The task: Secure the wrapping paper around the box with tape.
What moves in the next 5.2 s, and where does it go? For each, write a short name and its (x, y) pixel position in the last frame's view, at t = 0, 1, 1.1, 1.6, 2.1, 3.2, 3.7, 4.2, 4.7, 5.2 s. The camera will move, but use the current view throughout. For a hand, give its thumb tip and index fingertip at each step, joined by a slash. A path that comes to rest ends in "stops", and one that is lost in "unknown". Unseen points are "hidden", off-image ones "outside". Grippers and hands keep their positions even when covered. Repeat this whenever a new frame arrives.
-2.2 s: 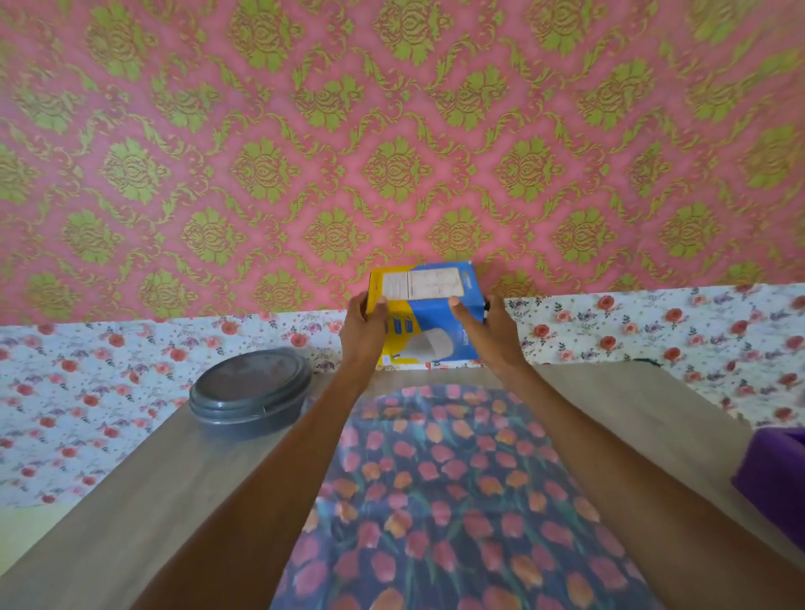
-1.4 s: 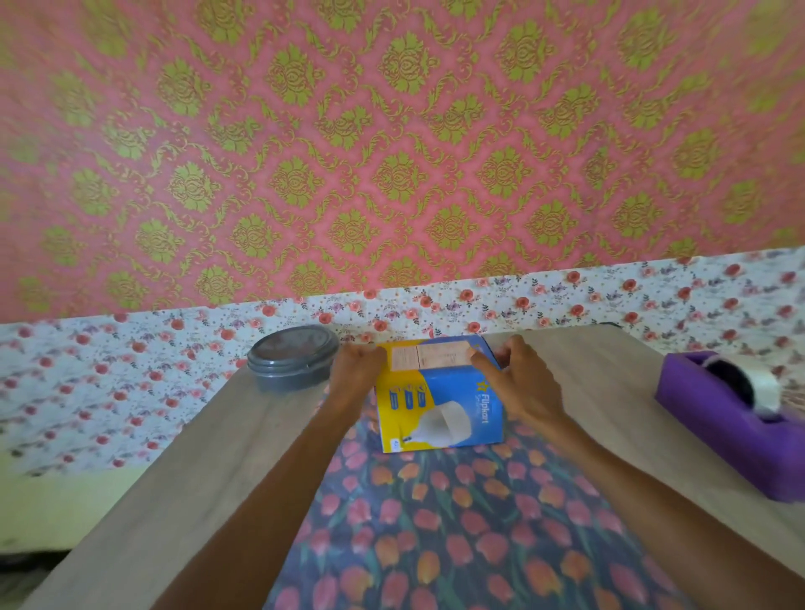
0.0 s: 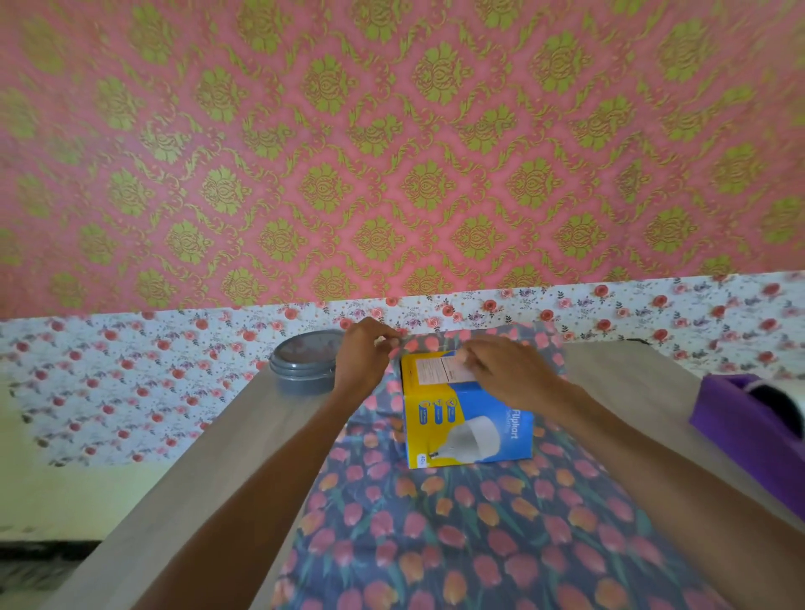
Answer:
blue and yellow light bulb box: (465, 415) (470, 433) (470, 433) (473, 450) (468, 441) (464, 432) (466, 431) (469, 430) (469, 431) (474, 438)
tulip-print wrapping paper: (484, 497) (496, 515) (493, 521) (489, 539) (481, 529) (476, 512) (476, 508) (474, 510) (475, 509) (492, 519)
left hand: (392, 341)/(397, 339) (425, 361)/(438, 362) (427, 366)/(440, 367) (447, 447)/(435, 377) (427, 430)/(419, 372) (404, 355)/(425, 331) (424, 361)/(412, 366) (351, 346)/(353, 361) (337, 356)/(338, 356) (481, 385)/(471, 398)
right hand: (468, 359)/(468, 357) (475, 363)/(468, 367) (477, 369)/(473, 375) (488, 434)/(470, 382) (488, 430)/(490, 362) (483, 438)/(488, 382) (486, 442)/(498, 379) (487, 427)/(490, 363) (485, 425)/(486, 361) (496, 429)/(498, 361)

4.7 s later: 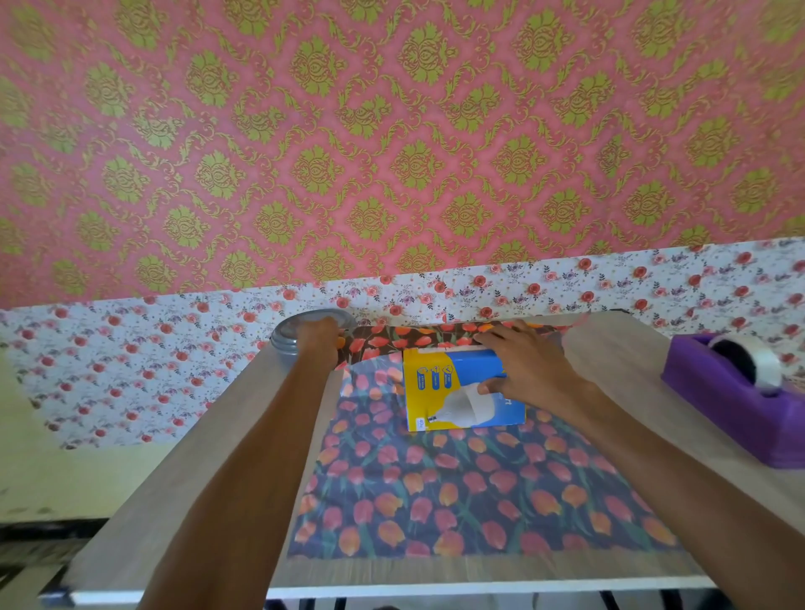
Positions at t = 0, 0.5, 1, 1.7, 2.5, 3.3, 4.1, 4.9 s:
blue and yellow light bulb box: (459, 390) (464, 396) (479, 392) (468, 385) (453, 389) (459, 388) stops
tulip-print wrapping paper: (465, 458) (481, 465) (490, 460) (475, 455) (462, 458) stops
purple tape dispenser: (740, 396) (740, 396) (740, 396) (740, 396) (725, 398) (669, 386) (658, 381) (654, 384)
left hand: (335, 329)/(336, 329) (469, 348)/(460, 360) (465, 369)/(487, 333) (471, 372)/(490, 332) (508, 371)/(492, 338) stops
right hand: (473, 383)/(474, 326) (483, 387)/(485, 326) (586, 337)/(573, 334) (617, 370)/(615, 354) (720, 422)/(792, 405) (673, 373)/(676, 374) (668, 393)/(686, 385) (669, 366)/(678, 369)

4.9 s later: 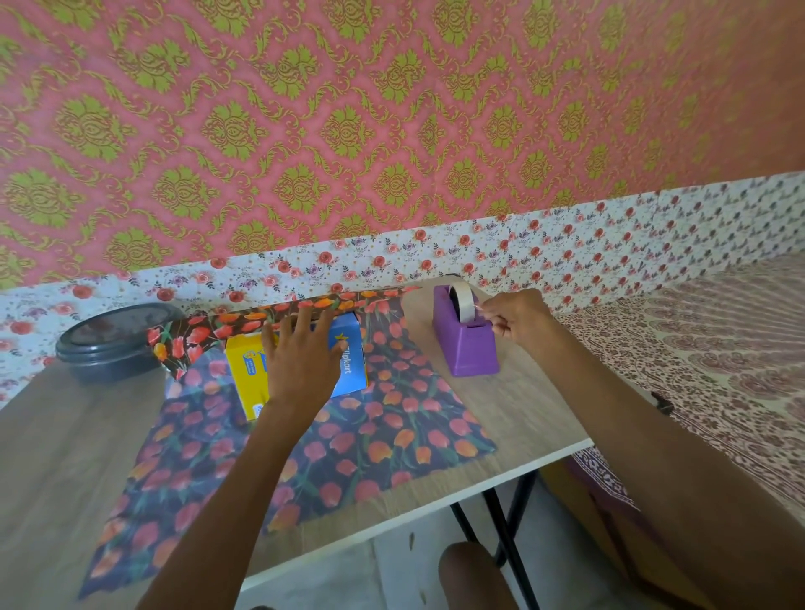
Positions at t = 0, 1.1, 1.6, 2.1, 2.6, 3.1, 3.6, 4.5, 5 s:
purple tape dispenser: (464, 331) (464, 332) (466, 331) (465, 330) (448, 320) stops
piece of clear tape: hidden hidden hidden hidden (437, 332) (337, 320) (330, 325) (301, 298) (298, 312)
left hand: (341, 341)/(325, 311) (339, 344)/(324, 313) (340, 343)/(323, 316) (338, 344)/(322, 316) (345, 345)/(298, 273) (316, 306)/(336, 322) (317, 324)/(321, 328) (287, 343)/(271, 290) (291, 337)/(280, 306)
right hand: (476, 314)/(482, 315) (471, 338)/(474, 336) (470, 343)/(470, 338) (474, 365)/(475, 352) (430, 325)/(446, 296) (341, 312)/(338, 273) (333, 314)/(327, 276) (305, 290)/(308, 291) (306, 300)/(308, 298)

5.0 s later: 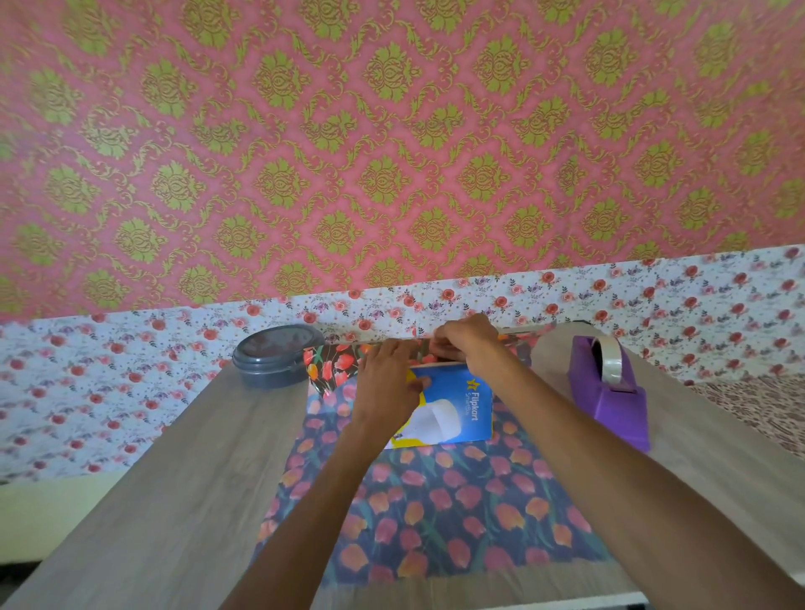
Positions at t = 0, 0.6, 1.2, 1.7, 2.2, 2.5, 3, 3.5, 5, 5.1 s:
tulip-print wrapping paper: (434, 472) (432, 474) (429, 476) (432, 473) (433, 471) (434, 472) (434, 469) (430, 465) (414, 458) (414, 458)
purple tape dispenser: (609, 390) (609, 390) (609, 390) (609, 390) (609, 390) (609, 390) (609, 390) (609, 390) (609, 390) (630, 394)
left hand: (424, 377)/(416, 345) (424, 378)/(414, 363) (425, 377)/(414, 366) (422, 386)/(402, 375) (425, 383)/(425, 354) (421, 386)/(426, 359) (421, 401)/(422, 368) (418, 435)/(420, 366) (563, 409)/(568, 386) (599, 414)/(589, 381)
right hand: (439, 341)/(440, 339) (431, 354)/(434, 356) (429, 350)/(439, 357) (433, 362)/(457, 365) (456, 349)/(465, 348) (450, 351)/(471, 351) (454, 388)/(450, 362) (449, 417)/(455, 369) (640, 370)/(647, 373) (642, 369)/(652, 391)

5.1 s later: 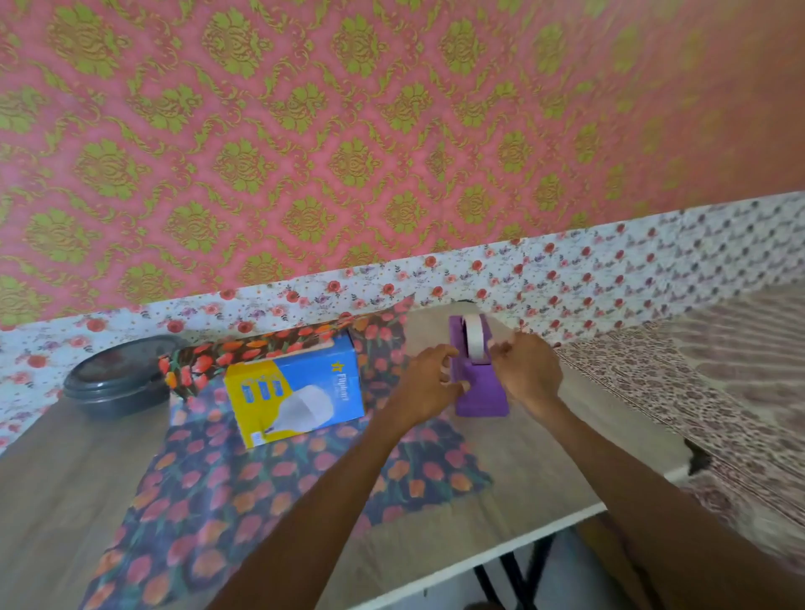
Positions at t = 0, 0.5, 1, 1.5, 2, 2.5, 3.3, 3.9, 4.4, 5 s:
tulip-print wrapping paper: (289, 465) (289, 465) (289, 465) (289, 465) (289, 465) (313, 459) (307, 457) stops
piece of clear tape: hidden hidden hidden (488, 370) (485, 367) (351, 331) (331, 342) (343, 340) hidden hidden
left hand: (464, 388)/(456, 358) (489, 374)/(471, 374) (490, 377)/(472, 381) (488, 379)/(470, 378) (455, 379)/(459, 362) (318, 359)/(299, 338) (321, 357)/(323, 344) (323, 357)/(322, 338) (324, 358)/(325, 343) (316, 365)/(322, 342)
right hand: (498, 341)/(507, 360) (477, 356)/(485, 357) (485, 355)/(491, 353) (488, 372)/(502, 376) (487, 367)/(488, 365) (351, 327)/(373, 309) (339, 340)/(341, 343) (329, 332)/(357, 342) (344, 327)/(371, 339) (340, 338)/(363, 337)

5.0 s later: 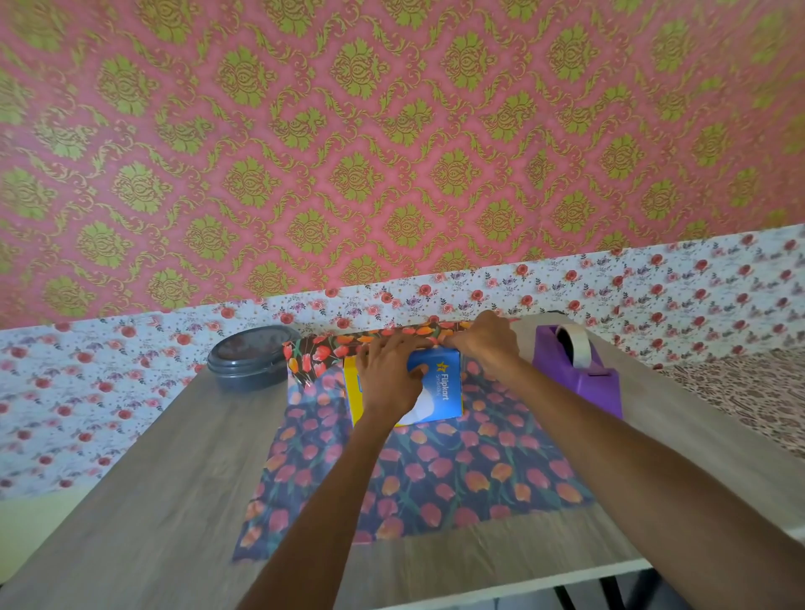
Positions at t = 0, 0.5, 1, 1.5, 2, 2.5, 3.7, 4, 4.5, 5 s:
tulip-print wrapping paper: (413, 449) (401, 453) stops
piece of clear tape: hidden hidden hidden hidden (590, 379) (604, 377) (358, 340) (355, 348) (357, 353) hidden
left hand: (422, 362)/(428, 341) (472, 394)/(495, 366) (593, 398)/(572, 386) (590, 398)/(569, 384) (591, 400)/(570, 386) (572, 401)/(564, 370) (367, 376)/(349, 348) stops
right hand: (443, 339)/(466, 340) (541, 356)/(550, 362) (587, 371)/(602, 374) (591, 354)/(606, 359) (592, 384)/(604, 383) (602, 374)/(604, 378) (366, 338)/(368, 342) (363, 344)/(364, 349) (357, 349)/(365, 354) (375, 353)/(384, 353)

